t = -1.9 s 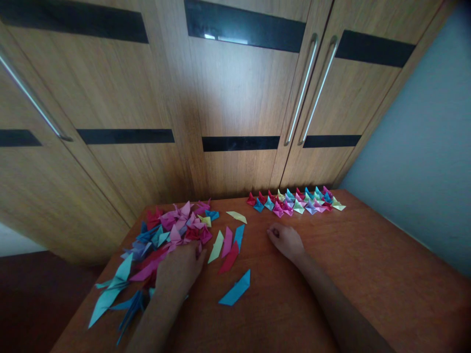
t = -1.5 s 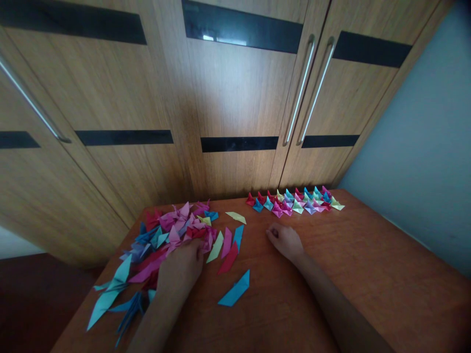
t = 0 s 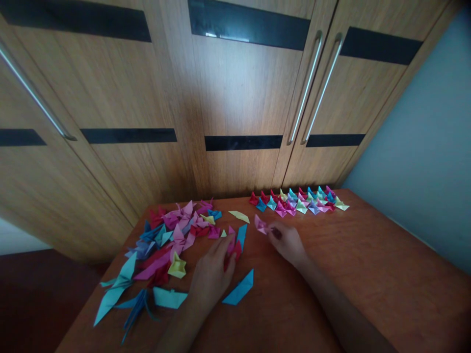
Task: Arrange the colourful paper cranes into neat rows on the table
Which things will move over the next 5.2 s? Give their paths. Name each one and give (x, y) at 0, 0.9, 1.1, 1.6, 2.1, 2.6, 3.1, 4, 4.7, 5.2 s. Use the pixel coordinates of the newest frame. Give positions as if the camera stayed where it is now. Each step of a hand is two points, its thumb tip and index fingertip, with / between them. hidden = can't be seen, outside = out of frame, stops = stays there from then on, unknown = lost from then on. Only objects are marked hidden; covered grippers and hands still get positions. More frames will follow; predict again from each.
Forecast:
light pink origami boat: (261, 226) (269, 212) stops
magenta origami boat: (214, 233) (214, 233) (214, 233) (214, 233) (218, 233) (260, 219) stops
left hand: (232, 254)/(235, 236) (233, 259)/(240, 246) (234, 260)/(240, 256) (210, 245)/(212, 233) (217, 238)/(216, 241) (257, 222)/(257, 224) (264, 217)/(261, 220) (242, 228)/(245, 226) (187, 236)/(192, 231) (196, 232)/(198, 230)
right hand: (269, 232)/(267, 233) (272, 217)/(274, 218) (272, 217)/(275, 219) (273, 232)/(275, 236) stops

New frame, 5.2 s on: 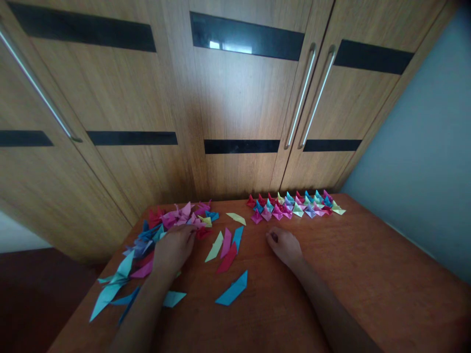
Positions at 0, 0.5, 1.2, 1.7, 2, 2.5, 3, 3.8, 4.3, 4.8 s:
red origami boat: (201, 232) (247, 248) (255, 238) (342, 221) (335, 216) (337, 217) stops
left hand: (193, 233)/(195, 231) (236, 249)/(240, 249) (238, 251)/(242, 253) (238, 252)/(243, 254) (238, 252)/(243, 253) (238, 253)/(243, 255) (238, 254)/(243, 255) (199, 233)/(203, 230) (177, 258)/(174, 254) (181, 268)/(183, 272)
right hand: (270, 235)/(270, 239) (259, 245)/(254, 240) (271, 234)/(269, 236) (347, 226)/(352, 228) (340, 221)/(344, 221) (340, 221)/(344, 223) (339, 221)/(342, 223) (302, 226)/(302, 228) (293, 227)/(292, 229) (293, 228)/(291, 228)

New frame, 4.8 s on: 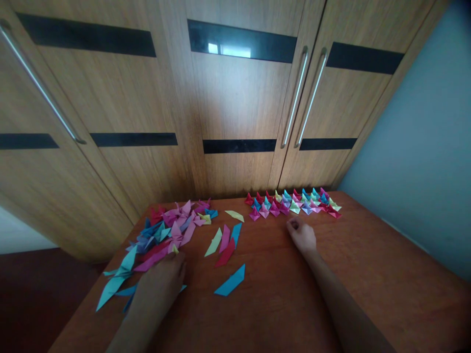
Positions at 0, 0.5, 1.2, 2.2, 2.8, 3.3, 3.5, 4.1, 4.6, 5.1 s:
yellow origami boat: (174, 251) (212, 231) (247, 245) (315, 207) (324, 214) stops
yellow origami boat: (205, 219) (205, 219) (205, 219) (205, 219) (205, 219) (205, 219) (205, 219) (205, 219) (205, 219) (229, 230)
left hand: (181, 262)/(183, 266) (201, 242)/(205, 240) (234, 250)/(241, 250) (233, 251)/(240, 249) (233, 251)/(240, 249) (232, 251)/(240, 249) (232, 251)/(240, 249) (209, 232)/(212, 227) (211, 223)/(211, 225) (218, 235)/(222, 230)
right hand: (289, 224)/(288, 225) (288, 226)/(287, 227) (259, 246)/(256, 242) (322, 216)/(323, 216) (329, 219)/(332, 221) (330, 220)/(333, 219) (329, 218)/(332, 216) (275, 231)/(272, 234) stops

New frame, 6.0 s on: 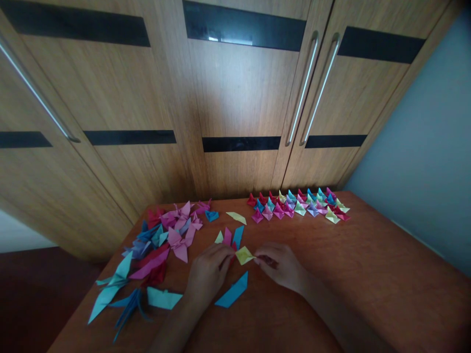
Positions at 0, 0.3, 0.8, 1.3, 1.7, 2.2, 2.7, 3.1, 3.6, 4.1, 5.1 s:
yellow origami boat: (244, 256) (249, 250) (330, 213) (325, 218) stops
blue origami boat: (212, 216) (212, 216) (212, 216) (212, 216) (212, 216) (212, 216) (212, 216) (212, 216) (216, 214) (220, 212) (244, 254)
left hand: (231, 256)/(236, 258) (233, 256)/(239, 253) (230, 257)/(238, 253) (228, 257)/(236, 255) (230, 257)/(236, 254) (230, 258)/(237, 255) (225, 253)/(231, 249) (207, 239)/(211, 233) (216, 217)/(216, 214) (217, 216)/(217, 219) (231, 255)/(237, 259)
right hand: (258, 259)/(255, 261) (265, 250)/(260, 250) (338, 220)/(339, 221) (331, 226)/(333, 227) (329, 224)/(332, 225) (328, 224)/(331, 226) (323, 220)/(324, 220) (278, 236)/(277, 239) (282, 236)/(280, 235) (281, 236)/(277, 235) (256, 262)/(251, 253)

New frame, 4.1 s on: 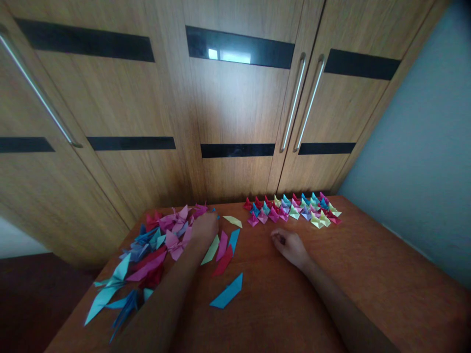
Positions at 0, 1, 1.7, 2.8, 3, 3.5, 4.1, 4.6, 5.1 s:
blue origami boat: (217, 216) (238, 255) (241, 256) (280, 218) (309, 213) (304, 221) stops
left hand: (214, 219)/(214, 222) (227, 257)/(232, 260) (231, 259)/(239, 255) (231, 257)/(237, 254) (231, 257)/(237, 255) (230, 258)/(237, 255) (231, 259)/(238, 256) (230, 259)/(237, 255) (213, 248)/(218, 242)
right hand: (275, 238)/(272, 238) (251, 264)/(246, 255) (252, 259)/(248, 260) (290, 228)/(289, 227) (315, 220)/(317, 221) (310, 227)/(313, 229) (310, 226)/(312, 226) (312, 226)/(314, 227) (274, 240)/(272, 243)

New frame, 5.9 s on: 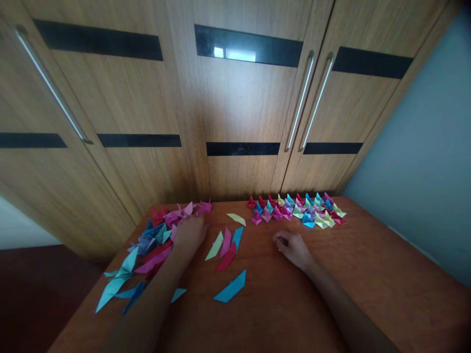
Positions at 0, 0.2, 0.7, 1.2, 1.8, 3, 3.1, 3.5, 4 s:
pink origami boat: (212, 228) (215, 230) (225, 234) (246, 257) (264, 236) (297, 220) stops
left hand: (204, 224)/(200, 224) (201, 225)/(201, 226) (215, 235)/(218, 235) (238, 256)/(243, 257) (233, 255)/(239, 249) (236, 258)/(242, 253) (236, 259)/(242, 253) (213, 242)/(218, 240) (170, 256)/(172, 256)
right hand: (276, 239)/(274, 244) (276, 239)/(274, 244) (273, 240)/(271, 243) (255, 257)/(253, 260) (273, 239)/(272, 242) (299, 226)/(303, 228) (298, 226)/(303, 228) (292, 228)/(292, 229) (277, 238)/(278, 244)

